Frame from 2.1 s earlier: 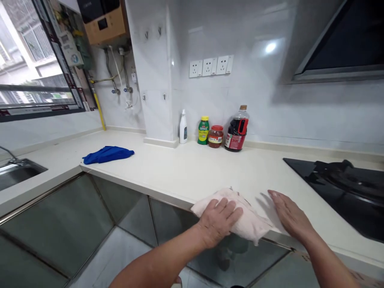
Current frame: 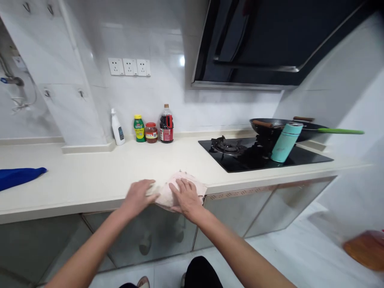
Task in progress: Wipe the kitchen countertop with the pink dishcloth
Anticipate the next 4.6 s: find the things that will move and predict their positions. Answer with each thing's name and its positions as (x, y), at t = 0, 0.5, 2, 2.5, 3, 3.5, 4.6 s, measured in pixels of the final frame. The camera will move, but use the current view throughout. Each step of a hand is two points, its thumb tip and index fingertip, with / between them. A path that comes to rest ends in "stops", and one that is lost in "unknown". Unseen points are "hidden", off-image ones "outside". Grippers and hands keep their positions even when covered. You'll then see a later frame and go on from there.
pink dishcloth: (179, 190) (176, 190) (257, 177) (250, 185) (243, 193) (236, 201) (180, 213)
left hand: (155, 192)/(156, 182) (137, 179)/(134, 180) (137, 178)/(133, 180) (137, 177)/(133, 179) (136, 178)/(133, 180) (138, 180)/(135, 180) (138, 184)/(137, 183)
right hand: (171, 208)/(170, 184) (173, 202)/(169, 188) (252, 187)/(248, 174) unknown

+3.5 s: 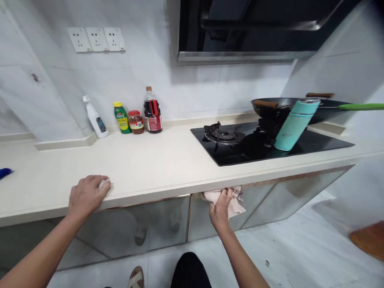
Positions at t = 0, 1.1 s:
pink dishcloth: (226, 200) (161, 216)
right hand: (211, 202)/(222, 188) (170, 221)/(159, 209)

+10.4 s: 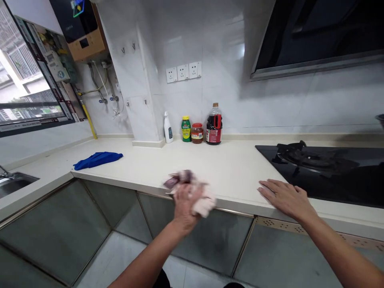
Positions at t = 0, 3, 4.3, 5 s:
pink dishcloth: (191, 191) (161, 192) (182, 188) (374, 213)
left hand: (199, 201)/(195, 194) (166, 192)/(168, 187) (172, 166)/(171, 168) (178, 172)/(175, 173)
right hand: (262, 189)/(260, 183) (268, 191)/(263, 187) (175, 192)/(174, 184) (375, 236)/(378, 211)

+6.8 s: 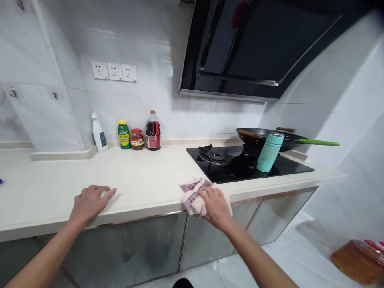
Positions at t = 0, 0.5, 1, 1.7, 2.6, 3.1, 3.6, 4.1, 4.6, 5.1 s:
pink dishcloth: (201, 197) (156, 198) (187, 181) (116, 169) (176, 172) (117, 197) (204, 198) (167, 209) (99, 227) (205, 204)
left hand: (114, 190)/(110, 191) (110, 193)/(107, 194) (111, 195)/(108, 195) (116, 201)/(111, 188) (111, 192)/(109, 192) (100, 188)/(104, 195) (103, 189)/(107, 194) (109, 189)/(109, 192) (103, 190)/(105, 194) (107, 190)/(106, 193)
right hand: (201, 212)/(197, 193) (155, 199)/(157, 180) (184, 187)/(189, 178) (111, 175)/(116, 167) (170, 175)/(176, 170) (121, 204)/(121, 198) (212, 207)/(209, 195) (177, 217)/(170, 200) (106, 222)/(101, 216) (212, 204)/(209, 196)

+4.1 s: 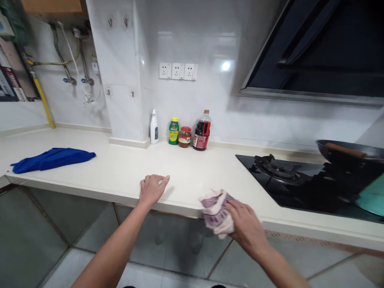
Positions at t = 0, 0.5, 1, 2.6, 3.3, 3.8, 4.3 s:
pink dishcloth: (218, 213) (160, 209) (264, 223) (321, 194) (269, 189) (228, 169) (201, 156)
left hand: (168, 178)/(165, 180) (163, 177)/(161, 181) (165, 178)/(161, 180) (165, 180)/(160, 180) (166, 181)/(161, 180) (167, 186)/(162, 183) (167, 186)/(164, 183)
right hand: (229, 225)/(222, 205) (165, 207)/(161, 200) (274, 225)/(269, 215) (305, 185)/(313, 184) (263, 187)/(262, 185) unknown

